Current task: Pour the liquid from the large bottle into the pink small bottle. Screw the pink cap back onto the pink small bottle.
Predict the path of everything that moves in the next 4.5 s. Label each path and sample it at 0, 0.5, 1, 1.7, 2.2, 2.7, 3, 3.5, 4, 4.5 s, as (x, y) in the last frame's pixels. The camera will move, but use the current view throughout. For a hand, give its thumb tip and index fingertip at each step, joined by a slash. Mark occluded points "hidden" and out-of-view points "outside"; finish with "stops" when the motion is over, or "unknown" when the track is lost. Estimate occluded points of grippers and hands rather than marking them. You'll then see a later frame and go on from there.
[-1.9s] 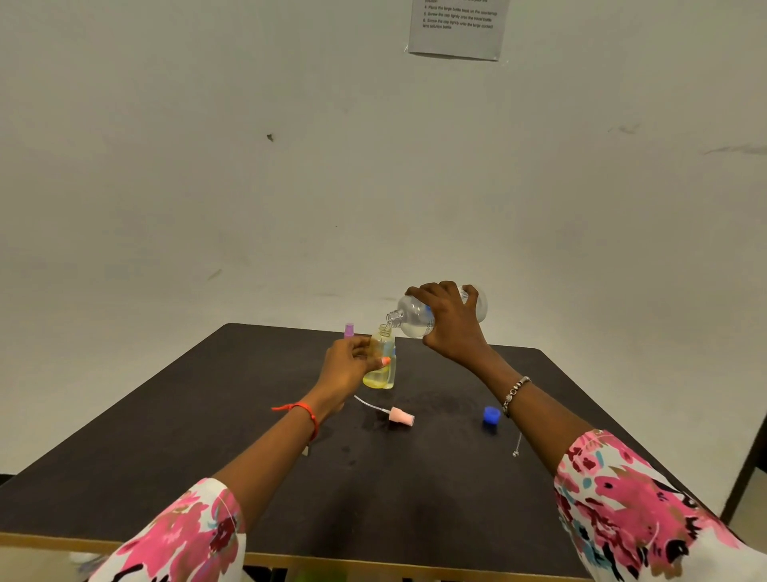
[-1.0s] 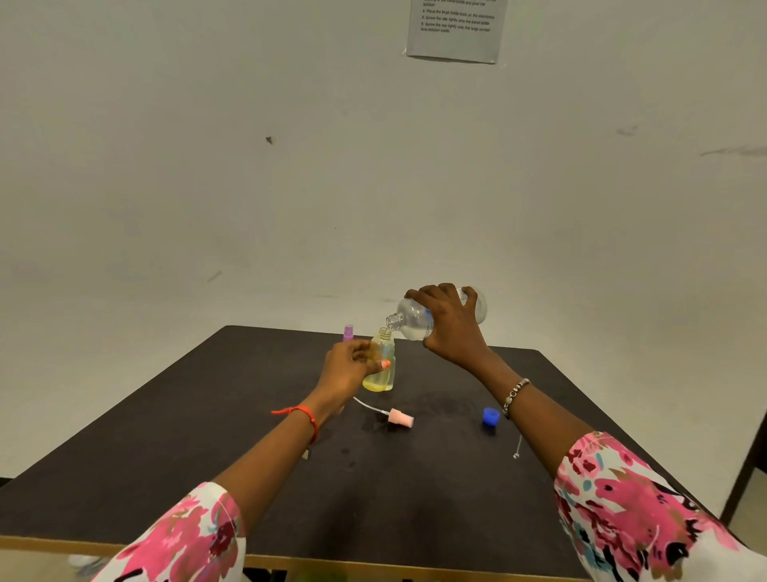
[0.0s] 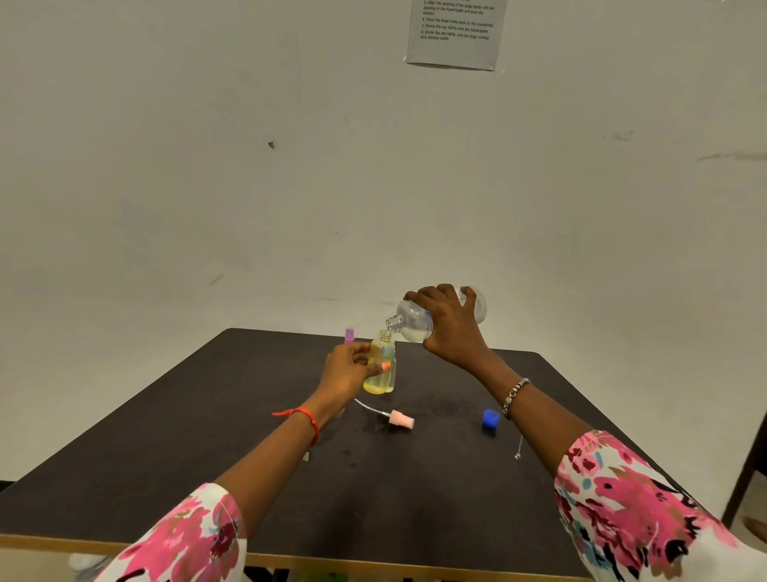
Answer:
large clear bottle with blue label: (440, 313) (440, 314) (439, 315) (440, 316) (441, 318) (440, 323) (433, 335) (441, 370) stops
small yellowish spray bottle: (381, 365) (381, 365) (380, 368) (380, 370) (382, 371) (382, 373) (383, 372) (376, 382) (368, 384) (360, 385)
left hand: (387, 366)/(377, 346) (388, 367)/(380, 348) (387, 369)/(379, 350) (388, 371)/(377, 351) (388, 373)/(375, 352) (388, 374)/(376, 354) (389, 376)/(377, 356) (382, 384)/(371, 367) (374, 389)/(365, 372) (366, 388)/(356, 371)
right hand: (425, 335)/(408, 297) (424, 335)/(409, 298) (423, 339)/(408, 300) (423, 338)/(408, 301) (424, 340)/(409, 302) (423, 344)/(409, 305) (415, 354)/(413, 311) (424, 369)/(441, 348) (428, 357)/(468, 336) (395, 422)/(395, 408)

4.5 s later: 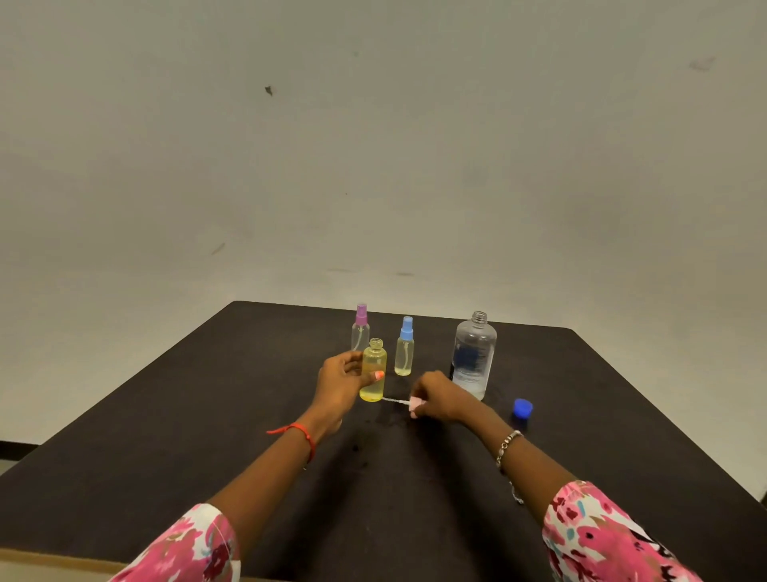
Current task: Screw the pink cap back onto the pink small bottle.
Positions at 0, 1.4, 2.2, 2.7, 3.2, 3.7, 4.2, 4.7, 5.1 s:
small yellowish spray bottle: (373, 372) (383, 377) (381, 374) (380, 379) (377, 374) (346, 384) (316, 364) (309, 357) (308, 356)
pink spray cap with tube: (417, 404) (392, 335) (387, 332) (386, 334) (383, 329) (350, 345) (316, 333) (307, 327) (308, 326)
left hand: (380, 376)/(369, 356) (391, 380)/(385, 353) (389, 375)/(380, 352) (389, 377)/(382, 354) (386, 371)/(378, 349) (351, 382)/(345, 359) (311, 409)/(281, 368) (306, 409)/(282, 372) (365, 400)/(344, 370)
right hand: (413, 411)/(413, 395) (386, 354)/(395, 344) (386, 337)/(386, 336) (371, 345)/(392, 346) (364, 338)/(391, 343) (340, 378)/(346, 359) (306, 356)/(317, 346) (300, 367)/(315, 353) (415, 409)/(422, 413)

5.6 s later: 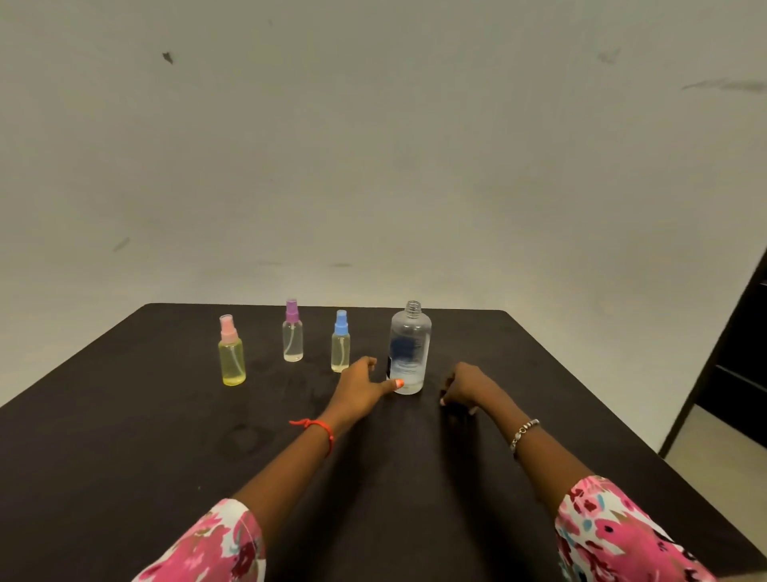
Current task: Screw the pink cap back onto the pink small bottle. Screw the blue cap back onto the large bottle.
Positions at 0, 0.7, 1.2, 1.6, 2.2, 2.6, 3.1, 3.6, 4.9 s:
blue screw cap: (436, 353) (411, 291) (409, 300) stops
left hand: (399, 381)/(369, 357) (424, 343)/(396, 317) (420, 341)/(394, 319) (419, 342)/(394, 319) stops
right hand: (443, 400)/(450, 390) (412, 286)/(412, 273) (405, 302)/(408, 293) (392, 302)/(408, 294) (388, 304)/(406, 293) (394, 306)/(408, 296) (401, 307)/(405, 293) stops

